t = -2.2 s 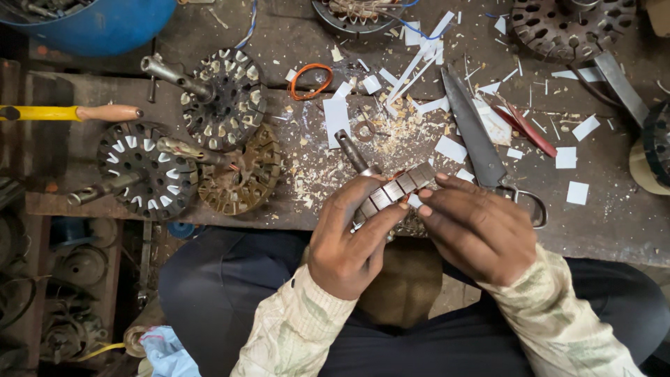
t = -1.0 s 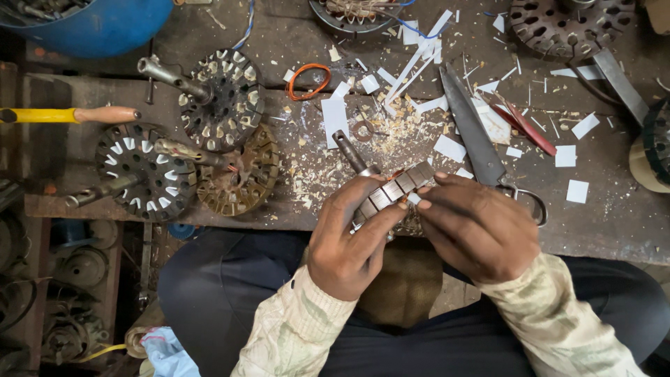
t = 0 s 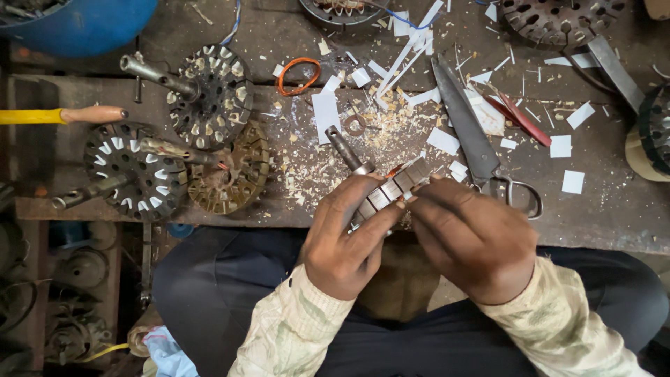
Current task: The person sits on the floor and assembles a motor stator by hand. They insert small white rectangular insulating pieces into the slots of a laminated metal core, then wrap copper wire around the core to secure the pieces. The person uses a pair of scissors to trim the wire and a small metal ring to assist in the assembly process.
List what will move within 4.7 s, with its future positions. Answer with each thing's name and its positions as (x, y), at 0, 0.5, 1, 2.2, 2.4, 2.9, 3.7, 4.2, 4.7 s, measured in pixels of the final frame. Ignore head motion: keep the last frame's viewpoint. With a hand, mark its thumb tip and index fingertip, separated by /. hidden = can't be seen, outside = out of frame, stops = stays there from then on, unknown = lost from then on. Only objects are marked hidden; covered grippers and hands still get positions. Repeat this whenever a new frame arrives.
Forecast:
metal stator with shaft and copper windings: (390, 188) (390, 188) (392, 189) (387, 189) (384, 191) (386, 191) (373, 182) (364, 168) (361, 158)
small folded white insulating piece: (407, 195) hidden hidden (403, 191) (405, 191) hidden hidden (380, 184) (382, 183)
left hand: (376, 217)/(395, 200) (377, 220)/(395, 202) (378, 218)/(393, 205) (372, 209)/(365, 184) (368, 213)/(369, 172) (365, 213)/(372, 175) (357, 193)/(356, 181) (347, 187)/(359, 161) (341, 188)/(356, 158)
right hand: (418, 211)/(417, 196) (421, 209)/(419, 191) (419, 211)/(417, 192) (421, 209)/(414, 196) (428, 216)/(413, 199) (423, 216)/(405, 193) (414, 178)/(431, 173) (386, 188)/(387, 161) (396, 188)/(388, 163)

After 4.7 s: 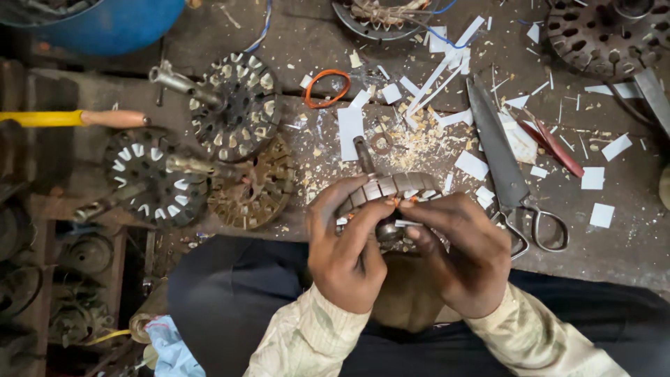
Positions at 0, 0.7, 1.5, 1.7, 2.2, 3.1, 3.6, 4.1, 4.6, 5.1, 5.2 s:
metal stator with shaft and copper windings: (386, 197) (402, 207) (412, 209) (414, 208) (415, 211) (421, 210) (415, 211) (417, 219) stops
small folded white insulating piece: (406, 223) (414, 221) hidden hidden hidden hidden hidden (430, 225) (439, 225) hidden hidden
left hand: (364, 226)/(383, 200) (377, 245)/(398, 221) (415, 236)/(415, 224) (421, 231)/(419, 219) (411, 232)/(425, 221) (403, 231)/(410, 245) (394, 235)/(397, 241) (391, 240)/(415, 197) (404, 243)/(415, 202) stops
right hand: (420, 229)/(415, 205) (430, 241)/(433, 221) (442, 234)/(447, 212) (441, 233)/(445, 212) (444, 229)/(448, 210) (458, 224)/(442, 210) (466, 241)/(440, 218) (446, 247)/(438, 232) (455, 246)/(454, 233) (444, 246)/(442, 229) (450, 250)/(446, 231)

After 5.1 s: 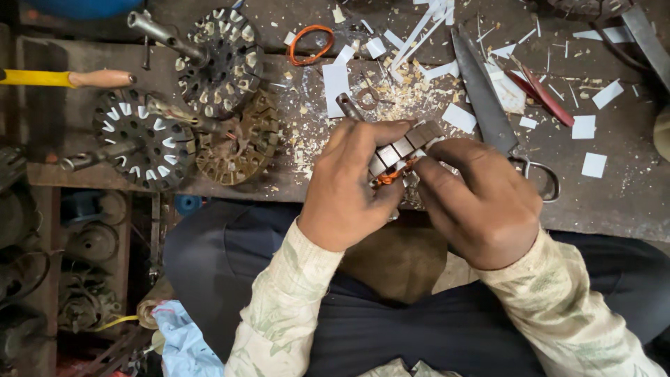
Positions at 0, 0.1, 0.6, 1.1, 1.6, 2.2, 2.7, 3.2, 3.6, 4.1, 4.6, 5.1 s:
metal stator with shaft and copper windings: (398, 154) (398, 152) (378, 145) (380, 155) (380, 149) (386, 163) (398, 156) (390, 146) (375, 167) (364, 137) (365, 140) (373, 143)
small folded white insulating piece: hidden hidden hidden hidden hidden hidden hidden hidden (426, 159) (401, 205) (393, 167) (398, 175)
left hand: (394, 180)/(398, 130) (392, 180)/(397, 128) (386, 169)/(373, 124) (382, 170)/(376, 131) (387, 168)/(378, 122) (390, 178)/(396, 137) (400, 174)/(406, 127) (395, 161)/(389, 118) (351, 168)/(345, 117) (334, 152)/(338, 111) (355, 162)/(360, 114) (369, 163)/(370, 121)
right hand: (428, 179)/(422, 155) (433, 182)/(425, 156) (428, 155)/(431, 135) (403, 169)/(416, 127) (408, 159)/(427, 140) (423, 175)/(426, 162) (435, 165)/(441, 153) (459, 191)/(478, 186) (442, 169)/(450, 160) (423, 206)/(428, 193) (406, 160)/(404, 138) (409, 169)/(405, 148)

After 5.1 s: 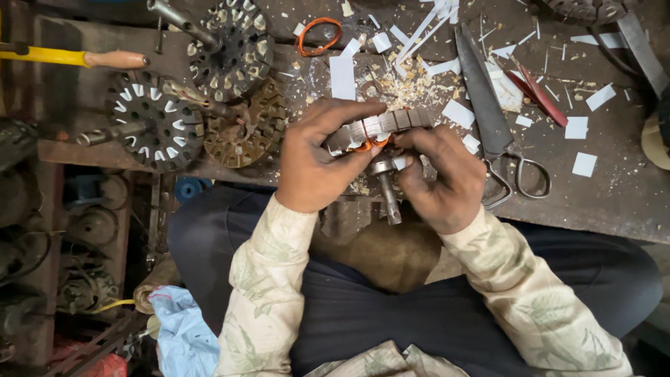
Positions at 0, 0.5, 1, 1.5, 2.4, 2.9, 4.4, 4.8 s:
metal stator with shaft and copper windings: (377, 130) (377, 122) (379, 114) (375, 116) (376, 114) (384, 117) stops
small folded white insulating piece: (400, 162) (397, 159) (391, 156) (386, 158) (413, 136) (394, 134) stops
left hand: (372, 149)/(376, 107) (370, 133)/(368, 118) (355, 140)/(368, 118) (359, 131)/(362, 119) (345, 148)/(369, 115) (367, 137)/(381, 123) (377, 144)/(388, 126) (378, 144)/(386, 127)
right hand: (410, 157)/(407, 136) (408, 153)/(403, 124) (400, 155)/(393, 120) (394, 162)/(389, 121) (420, 142)/(430, 132) (398, 151)/(404, 131) (402, 153)/(413, 138) (402, 147)/(410, 128)

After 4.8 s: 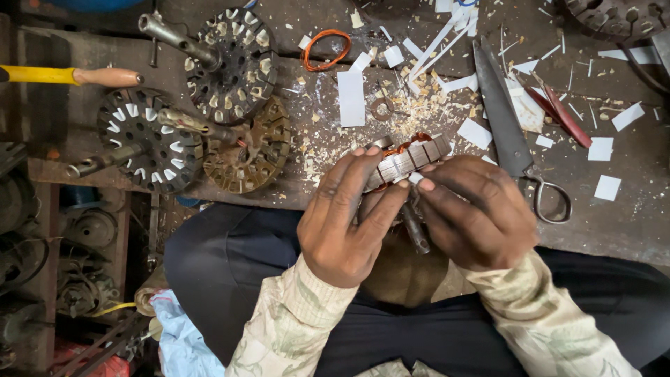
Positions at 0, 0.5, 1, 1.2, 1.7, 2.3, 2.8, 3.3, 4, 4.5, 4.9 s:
metal stator with shaft and copper windings: (400, 164) (399, 163) (402, 162) (401, 173) (405, 178) (403, 180) (397, 178) (403, 171) (402, 167) (403, 175) (401, 168)
left hand: (392, 192)/(402, 178) (391, 194)/(398, 179) (384, 194)/(396, 184) (377, 194)/(377, 169) (384, 201)/(411, 163) (381, 205)/(415, 162) (398, 200)/(414, 156) (414, 203)/(414, 154) (411, 193)/(414, 154) (413, 204)/(409, 146) (413, 197)/(413, 153)
right hand: (418, 191)/(429, 178) (421, 191)/(419, 173) (419, 201)/(419, 176) (424, 209)/(416, 187) (420, 217)/(416, 189) (431, 224)/(421, 195) (442, 201)/(432, 190) (423, 189)/(436, 140) (420, 183)/(433, 140) (420, 188)/(436, 145) (418, 177)/(436, 140)

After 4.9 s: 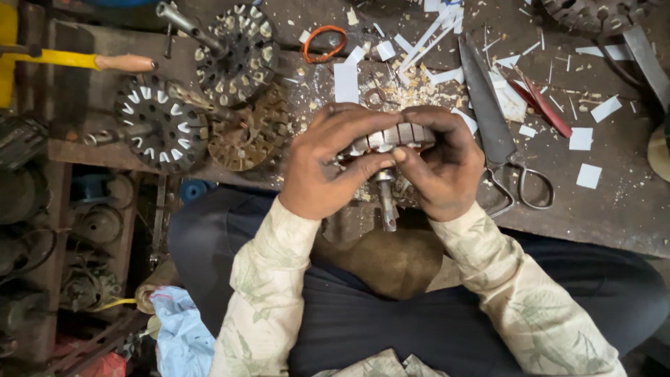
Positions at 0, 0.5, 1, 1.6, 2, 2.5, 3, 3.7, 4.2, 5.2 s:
metal stator with shaft and copper windings: (383, 139) (373, 144) (375, 143) (369, 135) (374, 137) (375, 137) (376, 138) (352, 140) (362, 140) (386, 160)
large metal scissors: (496, 138) (489, 130) (549, 140) (498, 187) (497, 196) (494, 196) (500, 186) (545, 113) (518, 125) (508, 122)
left hand: (392, 161)/(391, 119) (387, 163)/(377, 109) (386, 157)/(383, 108) (393, 153)/(385, 104) (397, 155)/(390, 108) (396, 153)/(390, 109) (395, 152)/(393, 112) (324, 116)/(336, 89) (333, 128)/(340, 95) (373, 172)/(380, 133)
right hand: (399, 152)/(415, 119) (483, 118)/(524, 93) (513, 124)/(533, 102) (511, 202)/(483, 176) (494, 202)/(479, 185) (483, 183)/(465, 164) (492, 208)/(472, 172) (535, 92)/(575, 22) (524, 117)/(530, 102) (481, 144)/(487, 135)

